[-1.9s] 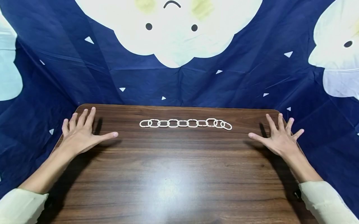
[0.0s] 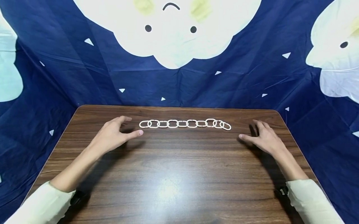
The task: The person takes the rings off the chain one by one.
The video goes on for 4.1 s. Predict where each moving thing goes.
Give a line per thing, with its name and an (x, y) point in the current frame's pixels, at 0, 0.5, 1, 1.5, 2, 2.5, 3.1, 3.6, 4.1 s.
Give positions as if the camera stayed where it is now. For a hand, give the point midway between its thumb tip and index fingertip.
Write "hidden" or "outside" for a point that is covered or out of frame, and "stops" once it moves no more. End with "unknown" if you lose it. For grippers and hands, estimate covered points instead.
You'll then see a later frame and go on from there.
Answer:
left hand: (132, 125) (138, 126) (147, 127) (156, 129) (165, 132) (173, 134) (178, 136) (186, 138) (195, 136)
right hand: (243, 127) (240, 129) (235, 129) (234, 130) (232, 131) (230, 130) (227, 129) (225, 130) (224, 130)

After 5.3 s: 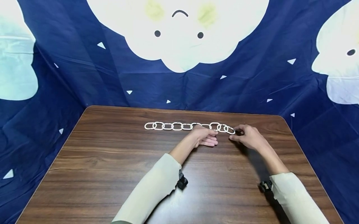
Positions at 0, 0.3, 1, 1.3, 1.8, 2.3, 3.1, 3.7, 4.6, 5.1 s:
white oval plastic ring: (229, 130) (229, 130) (228, 132) (227, 133) (229, 133) (229, 133) (225, 128) (227, 127) (238, 126) (248, 123)
right hand: (227, 134) (227, 134) (225, 137) (226, 140) (228, 138) (229, 132) (225, 128) (226, 126) (237, 127) (246, 124)

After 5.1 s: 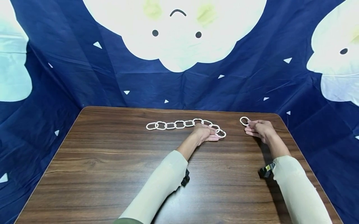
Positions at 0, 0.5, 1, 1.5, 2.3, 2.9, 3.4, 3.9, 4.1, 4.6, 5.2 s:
left hand: (213, 132) (212, 132) (214, 131) (214, 132) (213, 134) (209, 131) (208, 126) (210, 127) (210, 128) (210, 131) (211, 133)
right hand: (243, 123) (244, 120) (244, 119) (244, 119) (244, 119) (244, 121) (237, 128) (222, 137) (220, 139) (223, 136) (222, 131)

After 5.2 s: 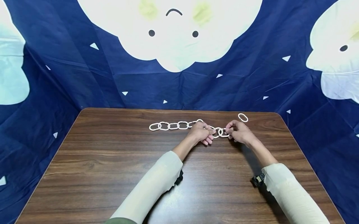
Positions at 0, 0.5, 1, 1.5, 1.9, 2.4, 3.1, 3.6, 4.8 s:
white oval plastic ring: (224, 133) (221, 133) (222, 133) (221, 133) (223, 134) (231, 134) (243, 128) (253, 128) (258, 125)
right hand: (222, 131) (218, 130) (218, 130) (216, 132) (218, 133) (227, 132) (243, 130) (253, 129) (255, 126)

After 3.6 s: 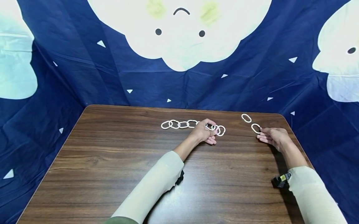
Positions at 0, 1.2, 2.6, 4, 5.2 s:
white oval plastic ring: (256, 129) (262, 125) stops
white oval plastic ring: (221, 131) (220, 129) (220, 130) (226, 122) (223, 118)
left hand: (213, 129) (210, 127) (210, 130) (211, 121) (210, 126)
right hand: (256, 130) (259, 126) (217, 129) (224, 121) (222, 119)

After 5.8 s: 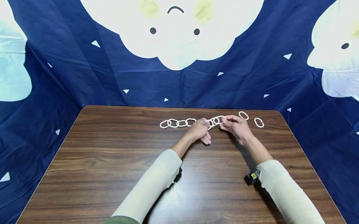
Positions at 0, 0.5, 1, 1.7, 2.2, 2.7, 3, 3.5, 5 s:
white oval plastic ring: (220, 120) (216, 121) (217, 123) (232, 122) (242, 125) (246, 124) (251, 123) stops
right hand: (218, 119) (213, 126) (215, 126) (230, 126) (239, 128) (246, 127) (250, 126) (253, 124) (216, 135)

